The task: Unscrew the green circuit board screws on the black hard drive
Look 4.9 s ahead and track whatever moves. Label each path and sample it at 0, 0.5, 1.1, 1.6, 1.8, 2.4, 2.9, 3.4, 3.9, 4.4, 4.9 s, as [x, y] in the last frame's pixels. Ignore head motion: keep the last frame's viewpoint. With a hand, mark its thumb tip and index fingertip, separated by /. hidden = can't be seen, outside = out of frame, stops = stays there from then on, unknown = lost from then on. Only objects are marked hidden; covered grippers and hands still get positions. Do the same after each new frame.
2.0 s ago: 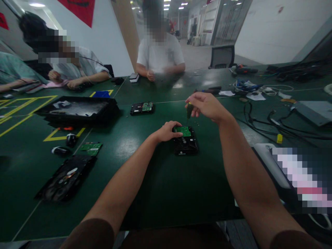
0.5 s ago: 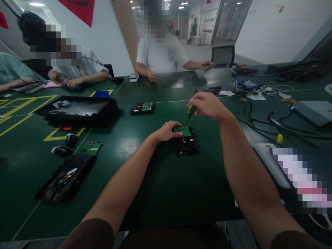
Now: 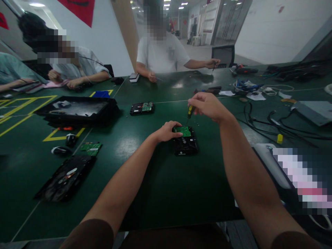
yellow and black screwdriver: [190, 111] [190, 111] [192, 110] [194, 113] [193, 113] [191, 112] [197, 114] [197, 114] [196, 114] [199, 113] [200, 115]
right hand: [186, 100]/[190, 104] [185, 98]/[187, 105] [187, 99]/[193, 102] [193, 103]/[197, 105] [193, 102]/[196, 105] [193, 108]/[193, 103] [197, 116]/[199, 105] [197, 117]/[200, 105] [196, 117]/[200, 103] [195, 119]/[204, 104] [195, 120]/[205, 106]

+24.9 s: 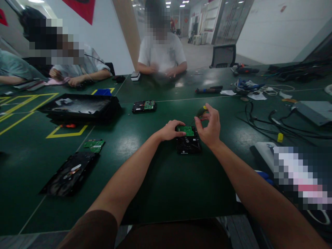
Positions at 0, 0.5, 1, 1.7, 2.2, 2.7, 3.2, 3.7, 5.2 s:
yellow and black screwdriver: [202, 112] [201, 112] [201, 112] [200, 113] [202, 116] [219, 113] [208, 122] hidden [210, 124]
left hand: [185, 134]/[185, 125] [185, 134]/[185, 125] [185, 134]/[185, 125] [185, 134]/[185, 125] [185, 134]/[185, 125] [185, 134]/[185, 125] [185, 134]/[185, 125] [185, 134]/[185, 125] [177, 125]/[174, 123]
right hand: [197, 119]/[207, 103] [196, 120]/[206, 103] [198, 119]/[206, 103] [196, 120]/[205, 104] [195, 120]/[204, 106] [210, 115]/[220, 102] [205, 123]/[206, 117] [201, 125]/[200, 123] [202, 124]/[203, 125]

